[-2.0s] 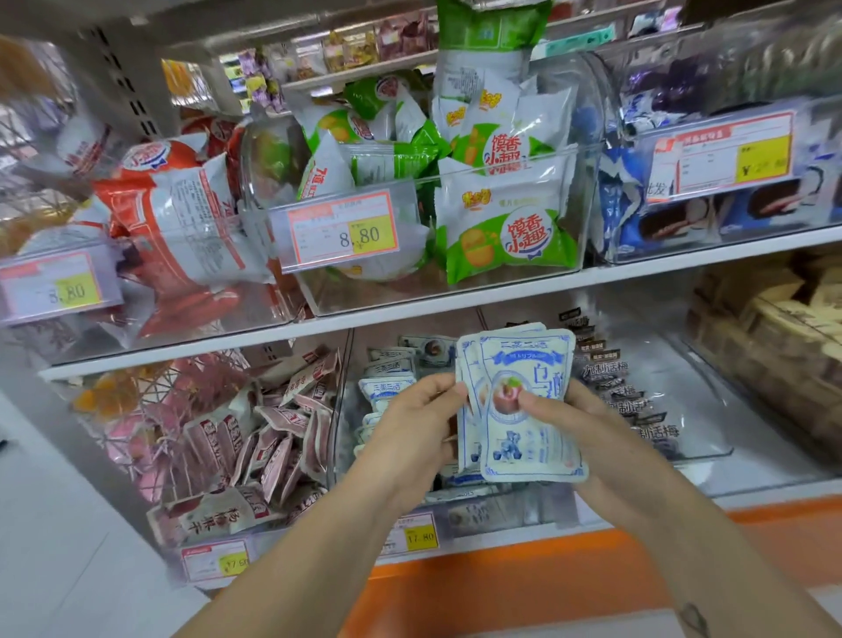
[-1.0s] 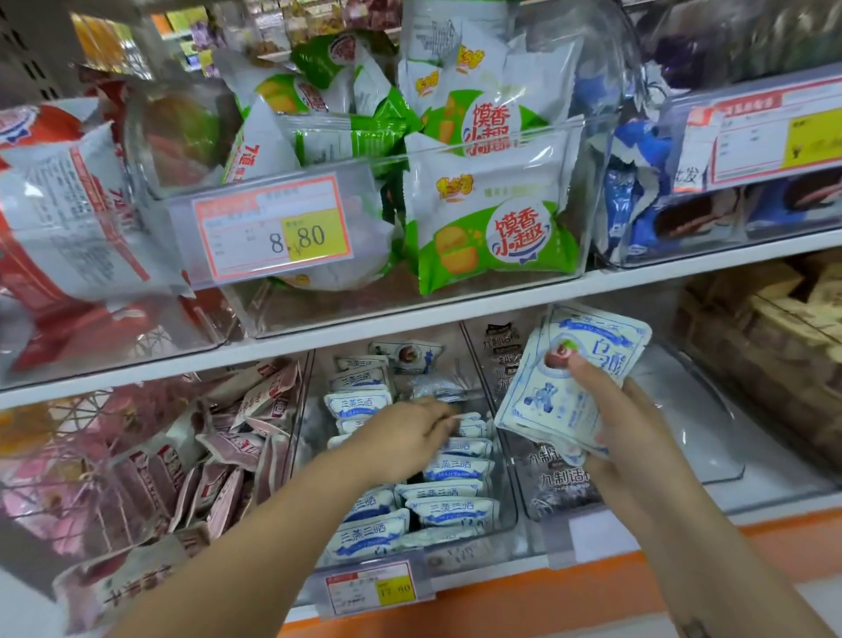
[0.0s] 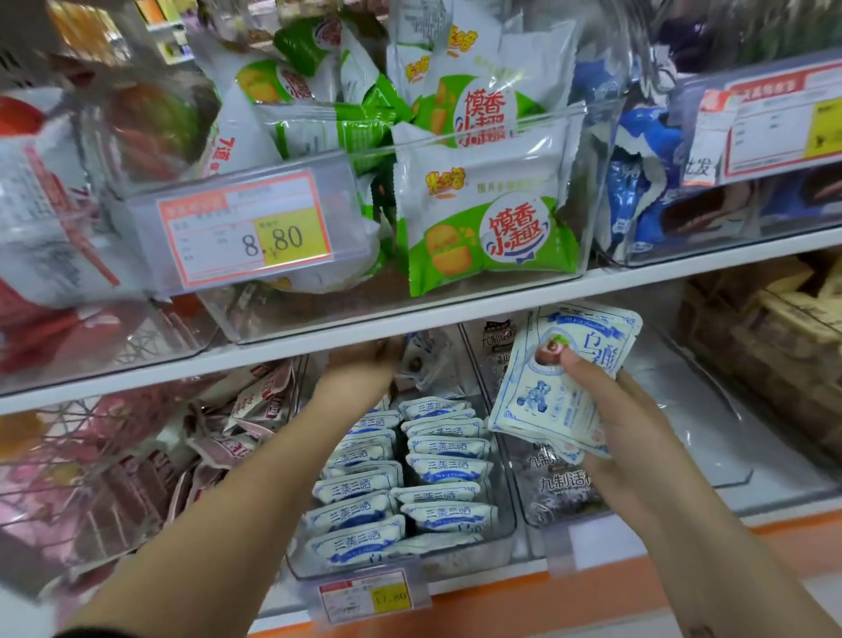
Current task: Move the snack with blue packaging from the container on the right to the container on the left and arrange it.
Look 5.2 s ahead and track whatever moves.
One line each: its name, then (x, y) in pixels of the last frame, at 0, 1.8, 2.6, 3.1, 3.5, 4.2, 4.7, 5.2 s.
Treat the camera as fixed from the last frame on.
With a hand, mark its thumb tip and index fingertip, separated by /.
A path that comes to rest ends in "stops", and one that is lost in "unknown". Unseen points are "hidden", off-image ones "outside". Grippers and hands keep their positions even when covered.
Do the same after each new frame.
blue-and-white snack packet: (421, 358) (373, 364) (350, 457) (361, 474) stops
left hand: (399, 330)/(399, 345) (337, 355)/(332, 377) (357, 457)/(357, 424) (431, 388)/(431, 356) (436, 422)/(430, 434) (458, 413)/(460, 384) (448, 417)/(463, 410) (442, 379)/(455, 374)
right hand: (564, 359)/(546, 342) (569, 353)/(541, 337) (566, 364)/(542, 350) (572, 360)/(543, 345) (563, 349)/(541, 340) (574, 345)/(562, 346) stops

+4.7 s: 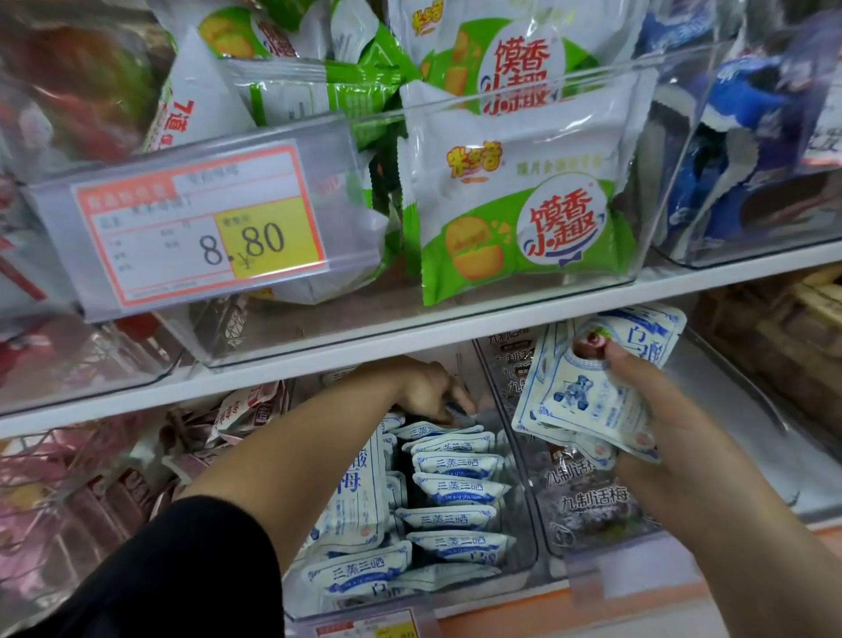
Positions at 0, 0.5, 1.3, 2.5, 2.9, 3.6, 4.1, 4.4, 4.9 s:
stack of blue-and-white snack packets: (599, 381) (594, 379) (587, 398) (640, 402) (624, 380) (607, 384) stops
blue-and-white snack packet: hidden (455, 395) (436, 403) hidden hidden hidden hidden hidden hidden
left hand: (453, 422)/(469, 413) (446, 380)/(459, 374) (385, 388)/(398, 377) (474, 356)/(457, 356) (460, 395)/(464, 374) (470, 428)/(460, 375) (465, 428)/(453, 380) (464, 430)/(451, 375) (462, 432)/(446, 372)
right hand: (602, 354)/(579, 347) (607, 352)/(578, 341) (594, 366)/(555, 362) (663, 366)/(629, 368) (643, 352)/(611, 348) (625, 356)/(583, 345) (631, 358)/(586, 346) (635, 360)/(594, 351) (632, 358)/(584, 345)

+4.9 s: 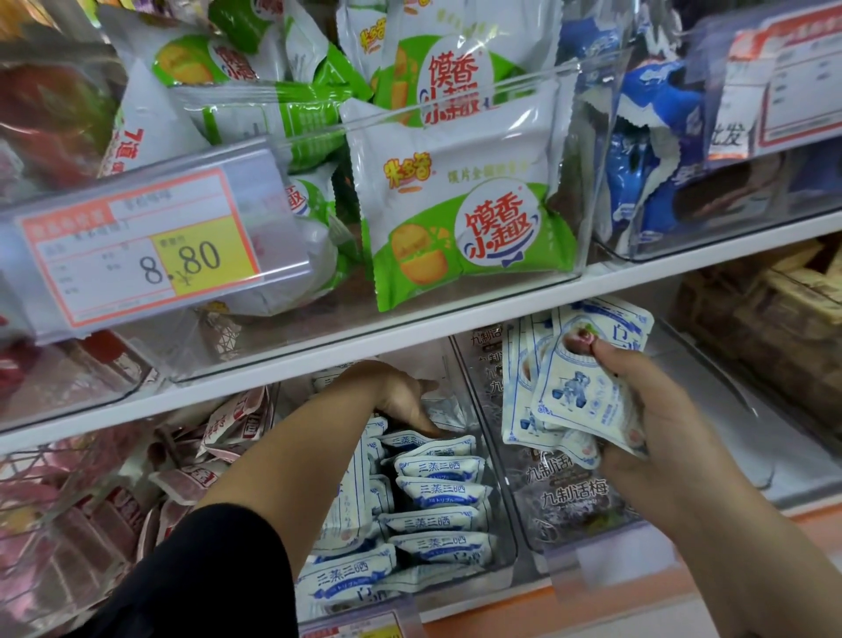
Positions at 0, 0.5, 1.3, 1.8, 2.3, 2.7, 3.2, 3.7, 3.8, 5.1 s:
stack of blue-and-white snack packets: (575, 378) (571, 381) (553, 409) outside outside outside outside outside outside outside
blue-and-white snack packet: (446, 412) (433, 396) (377, 397) outside hidden hidden hidden hidden hidden hidden
left hand: (449, 433)/(433, 375) (415, 385)/(428, 366) (320, 368)/(323, 415) outside outside unknown
right hand: (594, 351)/(556, 341) (586, 351)/(549, 337) (576, 368)/(557, 368) outside unknown

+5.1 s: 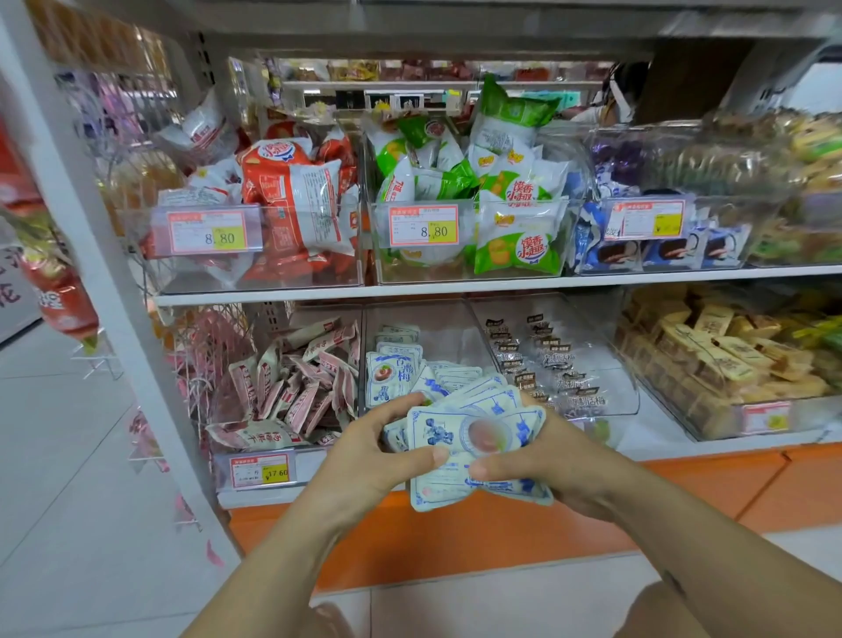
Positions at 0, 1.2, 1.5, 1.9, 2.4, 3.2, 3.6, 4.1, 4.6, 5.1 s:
stack of blue-and-white snack packets: (474, 441) (449, 323) (443, 338) (438, 344) (440, 341) (446, 321) (443, 338) (444, 345) (441, 338) (441, 338)
blue-and-white snack packet: (389, 376) (363, 348) (363, 354) (364, 352) (366, 348) (394, 375) (395, 371) (394, 372) (397, 379) (463, 341)
left hand: (446, 458)/(431, 397) (349, 360)/(341, 328) (351, 364)/(344, 340) (354, 358)/(343, 335) (355, 357)/(346, 329) (358, 354)/(362, 336) (359, 354)/(363, 338) (361, 354)/(364, 339) (358, 367)/(362, 351) (365, 360)/(371, 342)
right hand: (469, 485)/(447, 420) (443, 330)/(463, 338) (447, 350)/(429, 312) (440, 350)/(432, 308) (449, 334)/(442, 339) (446, 320)/(477, 330) (443, 334)/(440, 323) (442, 338)/(432, 326) (377, 383)/(392, 331) (439, 328)/(462, 314)

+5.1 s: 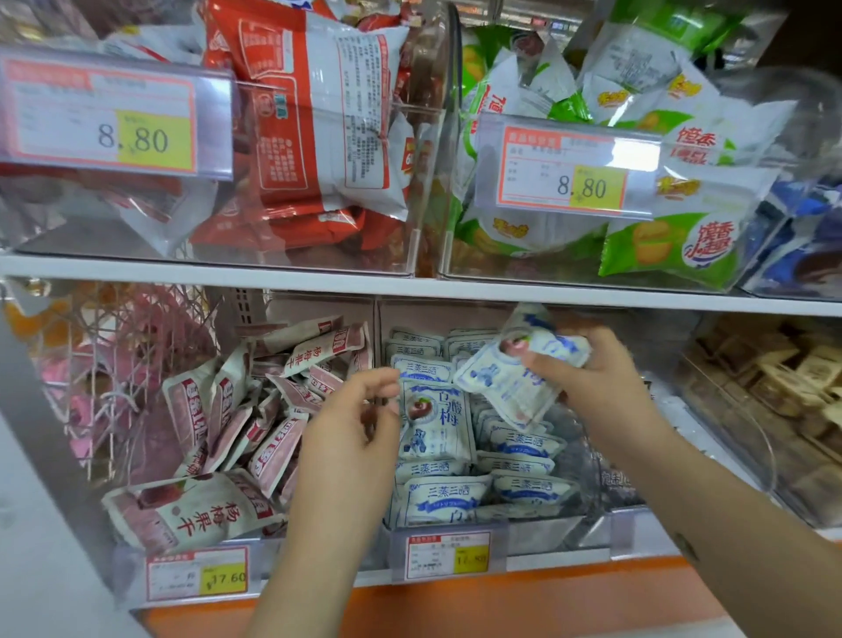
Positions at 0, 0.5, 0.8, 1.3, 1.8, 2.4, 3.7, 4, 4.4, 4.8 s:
blue-and-white snack packet: (521, 368) (633, 441) (623, 456) (531, 484) (510, 494) (514, 493) (519, 496) (525, 501) stops
blue-and-white snack packet: (432, 424) (432, 424) (432, 424) (432, 424) (432, 424) (432, 424) (462, 394) (454, 395) (471, 393) (607, 463)
left hand: (394, 397)/(411, 372) (525, 497)/(516, 469) (536, 466)/(527, 456) (513, 457)/(521, 462) (512, 464)/(520, 460) (512, 458)/(511, 465) (469, 401)/(456, 365) (464, 423)/(428, 373) (468, 428)/(456, 343) (526, 512)/(626, 414)
right hand: (510, 354)/(541, 334) (637, 447)/(672, 407) (634, 464)/(658, 426) (542, 492)/(525, 437) (577, 560)/(570, 537) (574, 507)/(522, 483) (565, 489)/(535, 458) (567, 476)/(543, 455) (578, 449)/(560, 437) (552, 454)/(536, 443)

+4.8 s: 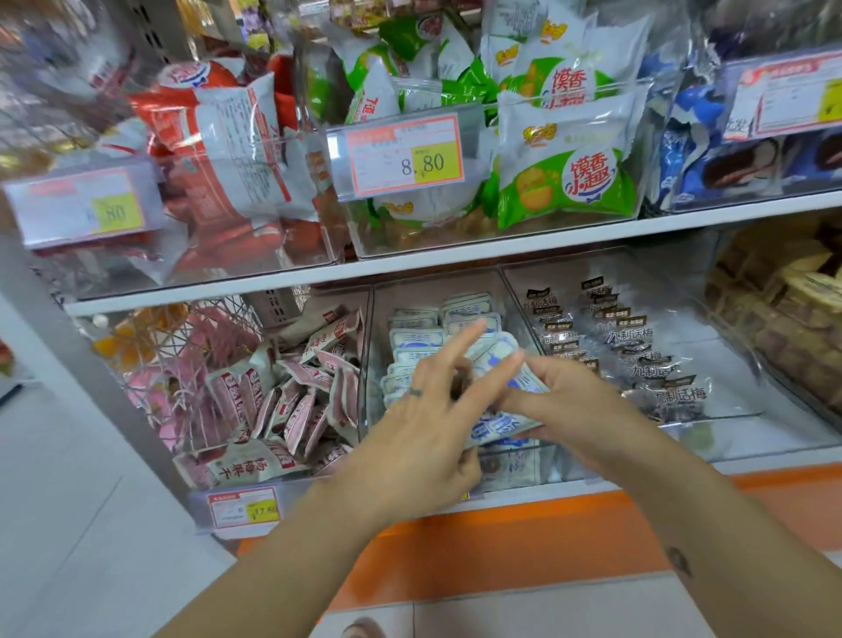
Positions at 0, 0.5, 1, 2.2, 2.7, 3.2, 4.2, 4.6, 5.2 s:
blue-and-white snack packet: (500, 388) (469, 408) (394, 442) (397, 444) (390, 444) (390, 448) (400, 445) (396, 449) (391, 449)
left hand: (467, 440)/(517, 345) (396, 448)/(397, 441) (395, 410)/(403, 410) (408, 452)/(400, 436) (399, 457)/(395, 433) (404, 457)/(386, 454) (403, 442)/(412, 442) (397, 437)/(416, 426) (389, 454)/(388, 445)
right hand: (475, 389)/(468, 383) (461, 423)/(468, 377) (401, 451)/(402, 435) (429, 405)/(424, 414) (403, 431)/(407, 407) (427, 447)/(434, 441) (403, 416)/(408, 419) (404, 399)/(424, 410) (397, 390)/(399, 387)

